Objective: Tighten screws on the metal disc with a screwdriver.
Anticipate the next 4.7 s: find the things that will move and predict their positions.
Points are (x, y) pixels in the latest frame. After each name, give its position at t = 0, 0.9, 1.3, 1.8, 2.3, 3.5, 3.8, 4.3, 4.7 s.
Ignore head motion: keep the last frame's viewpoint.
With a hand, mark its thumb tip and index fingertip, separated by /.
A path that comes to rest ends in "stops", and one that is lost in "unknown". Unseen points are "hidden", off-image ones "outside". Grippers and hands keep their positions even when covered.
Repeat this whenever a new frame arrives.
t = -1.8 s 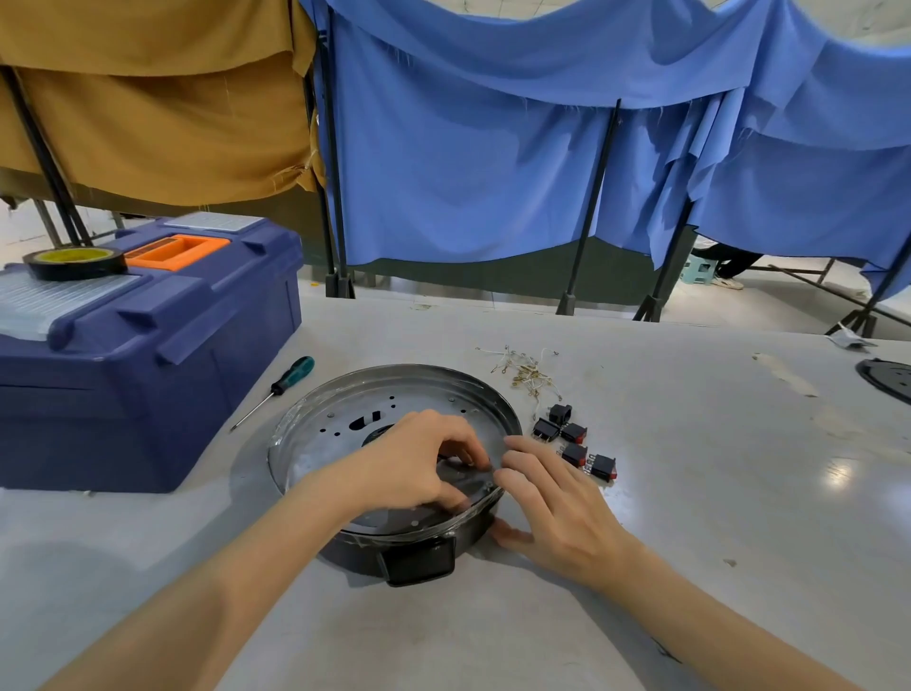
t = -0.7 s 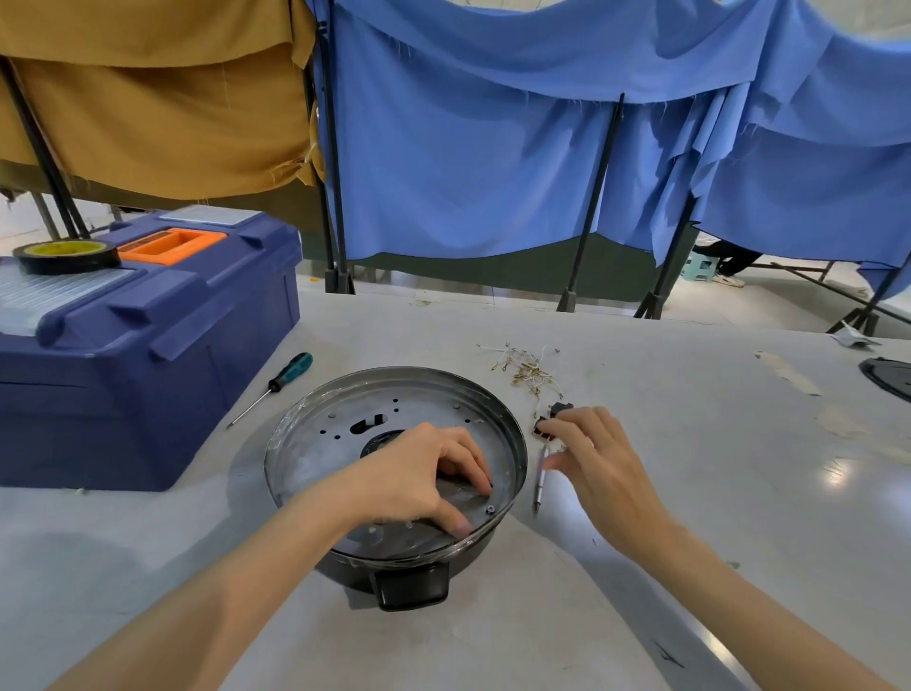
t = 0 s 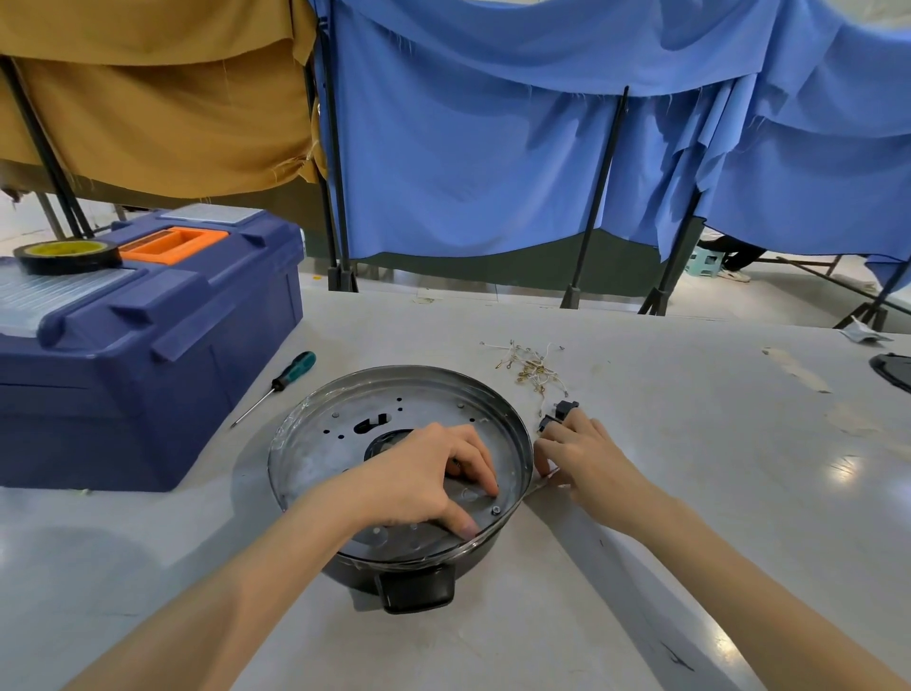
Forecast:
slim silver screwdriver: (548, 476) (506, 435) (500, 444) (500, 446) (498, 447) (478, 446) (483, 452) stops
left hand: (477, 534)/(503, 498) (490, 524)/(500, 494) (489, 525)/(501, 496) (490, 524)/(500, 494) (492, 524)/(501, 493) (511, 476)/(512, 486) (523, 490)/(501, 473) (514, 486)/(510, 481) (515, 489)/(506, 483)
right hand: (560, 467)/(542, 462) (516, 435)/(524, 436) (514, 446)/(514, 444) (511, 450)/(511, 449) (507, 450)/(507, 449) (474, 445)/(485, 414) (470, 442)/(514, 449) (474, 434)/(497, 435) (468, 434)/(507, 433)

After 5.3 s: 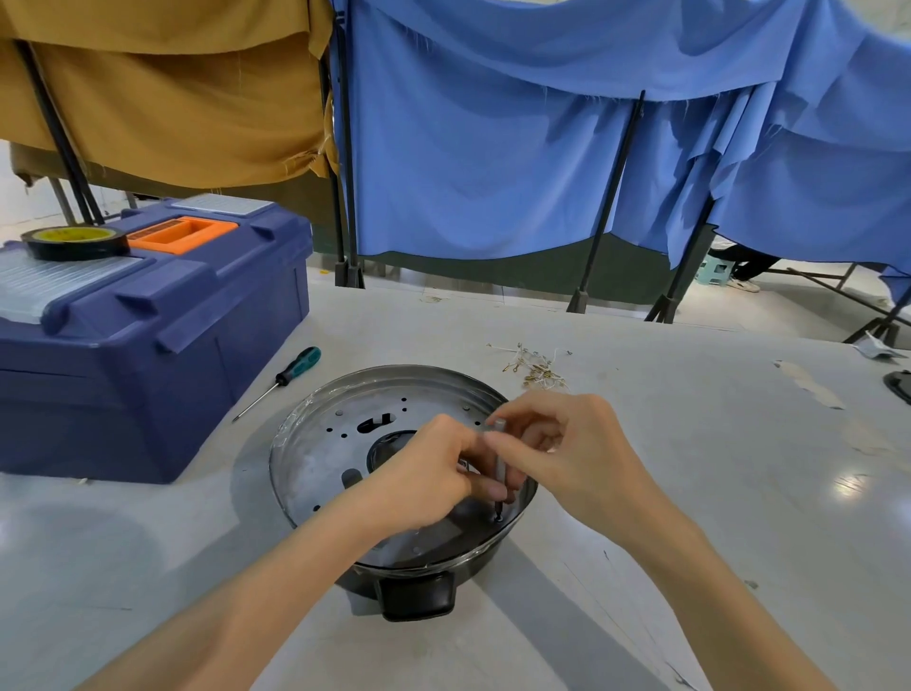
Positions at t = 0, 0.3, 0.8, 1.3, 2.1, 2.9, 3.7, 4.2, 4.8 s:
left hand: (502, 493)/(511, 489) (507, 494)/(513, 490) (504, 488)/(507, 485) (521, 507)/(516, 493) (509, 497)/(510, 495) (510, 491)/(516, 487) (523, 508)/(510, 497) stops
right hand: (485, 438)/(489, 431) (483, 433)/(513, 443) (485, 436)/(488, 417) (488, 438)/(495, 432) (487, 440)/(487, 431) (475, 438)/(518, 445) (485, 439)/(506, 444) stops

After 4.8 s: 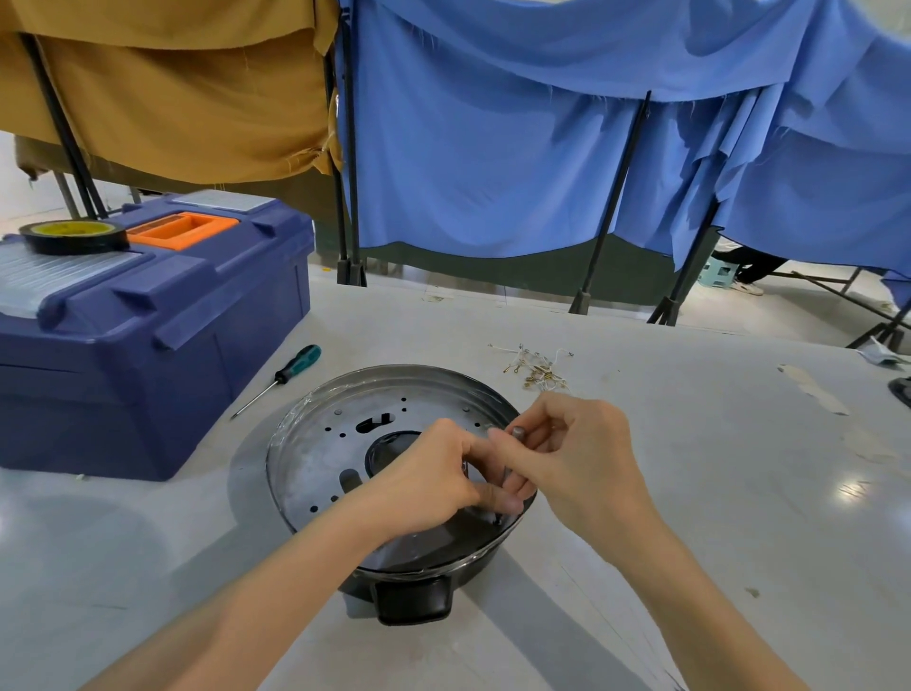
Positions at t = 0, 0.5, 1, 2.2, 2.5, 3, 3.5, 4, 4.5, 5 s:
round black base with metal disc: (401, 482) (401, 480) (402, 480) (404, 482) (404, 482) (405, 481) (431, 459) (434, 453) (439, 404) (462, 425)
slim silver screwdriver: (508, 467) (502, 466) (503, 463) (557, 430) (569, 449) (554, 458) (600, 510) (599, 499) (602, 482) (622, 471)
left hand: (527, 508)/(509, 495) (506, 497)/(510, 499) (521, 507)/(512, 491) (487, 490)/(510, 481) (440, 490)/(496, 507) (482, 509)/(509, 506) (513, 586)/(504, 502) (522, 495)/(491, 495) (503, 330)/(487, 360) (399, 317)/(420, 335)
right hand: (489, 434)/(508, 443) (484, 436)/(500, 443) (486, 438)/(500, 444) (553, 375)/(564, 409) (543, 435)/(552, 450) (537, 468)/(541, 482) (558, 455)/(560, 457) (552, 436)/(558, 444) (543, 429)/(550, 411) (566, 415)/(560, 424)

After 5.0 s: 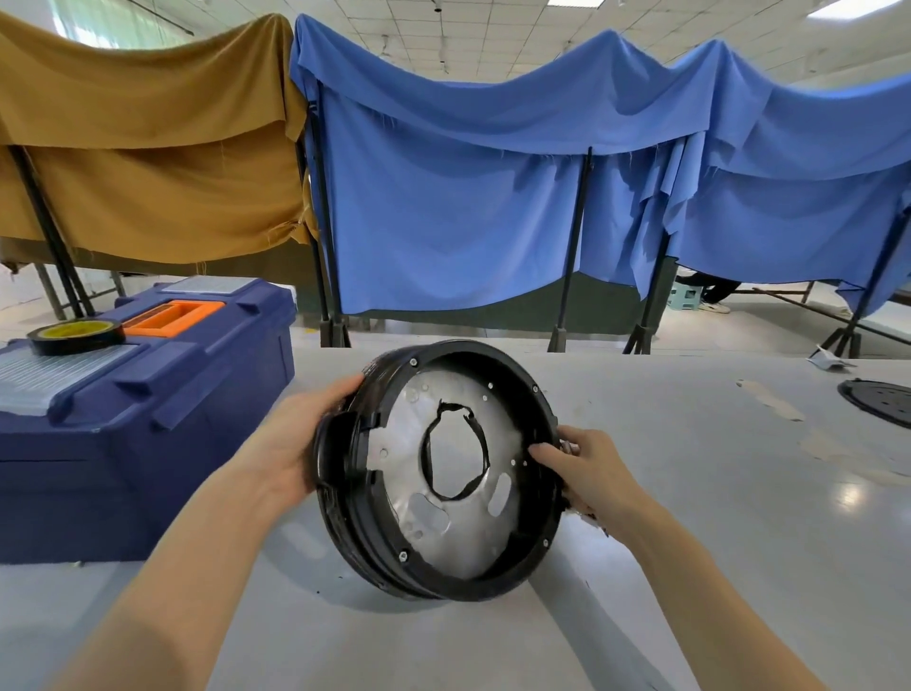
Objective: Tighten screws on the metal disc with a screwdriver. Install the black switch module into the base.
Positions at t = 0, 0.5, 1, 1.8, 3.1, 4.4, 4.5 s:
round black base with metal disc: (438, 470) (438, 544) (429, 560) (435, 551) (429, 563) (399, 571) (399, 572)
slim silver screwdriver: (587, 496) hidden hidden (593, 447) (568, 446) stops
black and red switch module: (546, 489) (546, 489) (546, 489) (546, 489) (578, 482) (514, 496) (514, 497)
left hand: (373, 379)/(393, 392) (401, 472)/(388, 473) (368, 490)/(379, 477) (416, 450)/(416, 417) (413, 461)/(422, 424) (517, 517)/(509, 512) (517, 516)/(509, 510)
right hand: (534, 450)/(529, 459) (522, 479)/(570, 474) (512, 443)/(556, 488) (597, 459)/(584, 447) (588, 520)/(590, 492) (526, 531)/(523, 510) (523, 530)/(520, 508)

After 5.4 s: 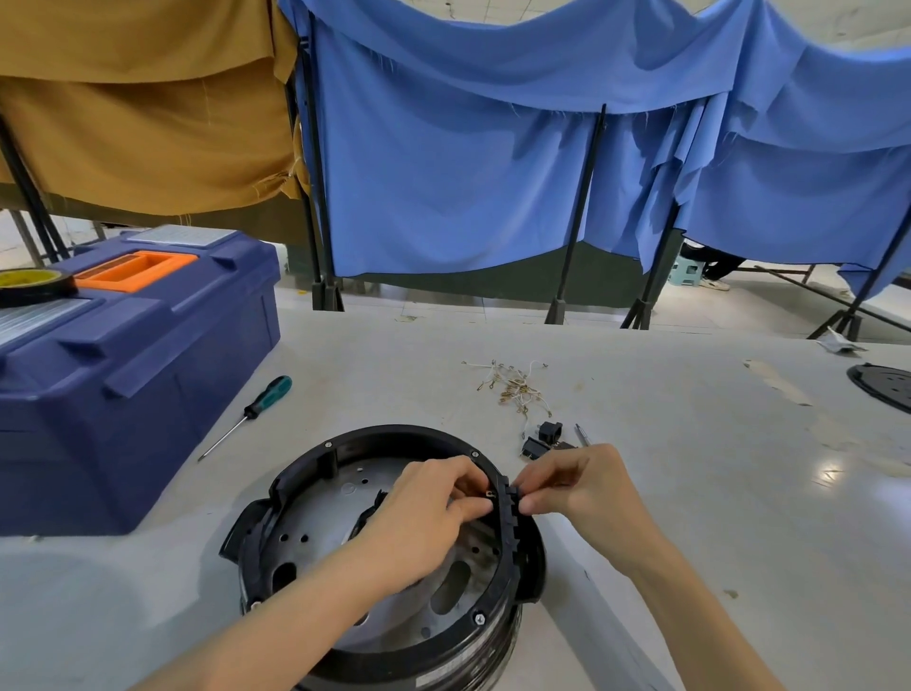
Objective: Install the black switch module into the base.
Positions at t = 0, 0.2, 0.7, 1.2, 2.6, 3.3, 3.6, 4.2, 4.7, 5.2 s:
round black base with metal disc: (383, 557) (384, 557) (380, 558) (382, 557) (379, 529) (377, 538) (378, 540) stops
black and red switch module: (512, 494) (512, 493) (510, 494) (499, 495) (482, 468) hidden hidden hidden hidden hidden
black and red switch module: hidden hidden hidden hidden (566, 478) (539, 475) (520, 480) (515, 488) (508, 486) (505, 487)
left hand: (492, 498)/(496, 490) (501, 502)/(499, 500) (496, 487)/(482, 477) (536, 527)/(496, 445) (506, 480)/(484, 433) (486, 493)/(483, 488) (489, 493)/(497, 488) (491, 492)/(500, 483) (497, 497)/(491, 470) (503, 498)/(497, 472)
right hand: (520, 513)/(522, 496) (523, 510)/(521, 498) (530, 505)/(519, 500) (528, 497)/(505, 488) (562, 458)/(565, 458) (536, 485)/(537, 472) (521, 495)/(515, 480) (518, 500)/(507, 485) (510, 503)/(508, 479) (511, 494)/(505, 486)

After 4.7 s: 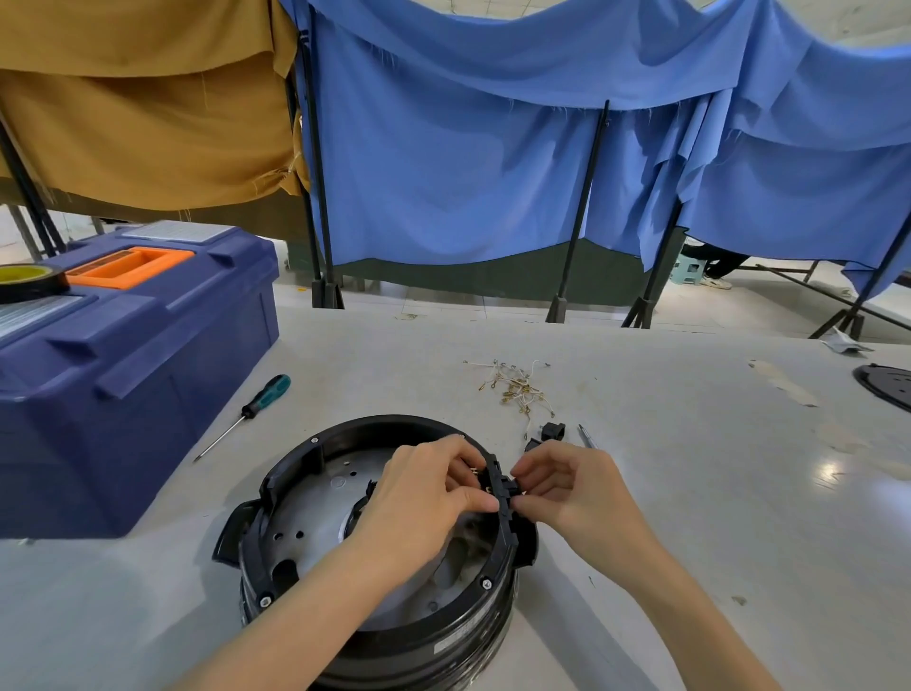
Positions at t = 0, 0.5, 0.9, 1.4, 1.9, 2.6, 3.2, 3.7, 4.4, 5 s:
round black base with metal disc: (377, 549) (377, 551) (377, 551) (376, 546) (375, 530) stops
black and red switch module: (568, 452) (568, 452) (568, 452) (568, 452) (570, 451) (573, 451) (524, 474) (517, 484) (510, 488) (506, 491)
left hand: (500, 500)/(493, 473) (505, 502)/(499, 475) (500, 498)/(497, 481) (503, 500)/(501, 475) (495, 472)/(487, 439) (493, 476)/(484, 449) (526, 522)/(506, 458) (509, 497)/(494, 445) (508, 497)/(494, 453) (504, 498)/(490, 466)
right hand: (513, 506)/(511, 482) (513, 497)/(508, 490) (516, 505)/(496, 499) (529, 511)/(497, 492) (561, 442)/(544, 430) (575, 466)/(574, 446) (536, 489)/(525, 469) (521, 498)/(515, 481) (510, 500)/(514, 483) (520, 495)/(517, 497)

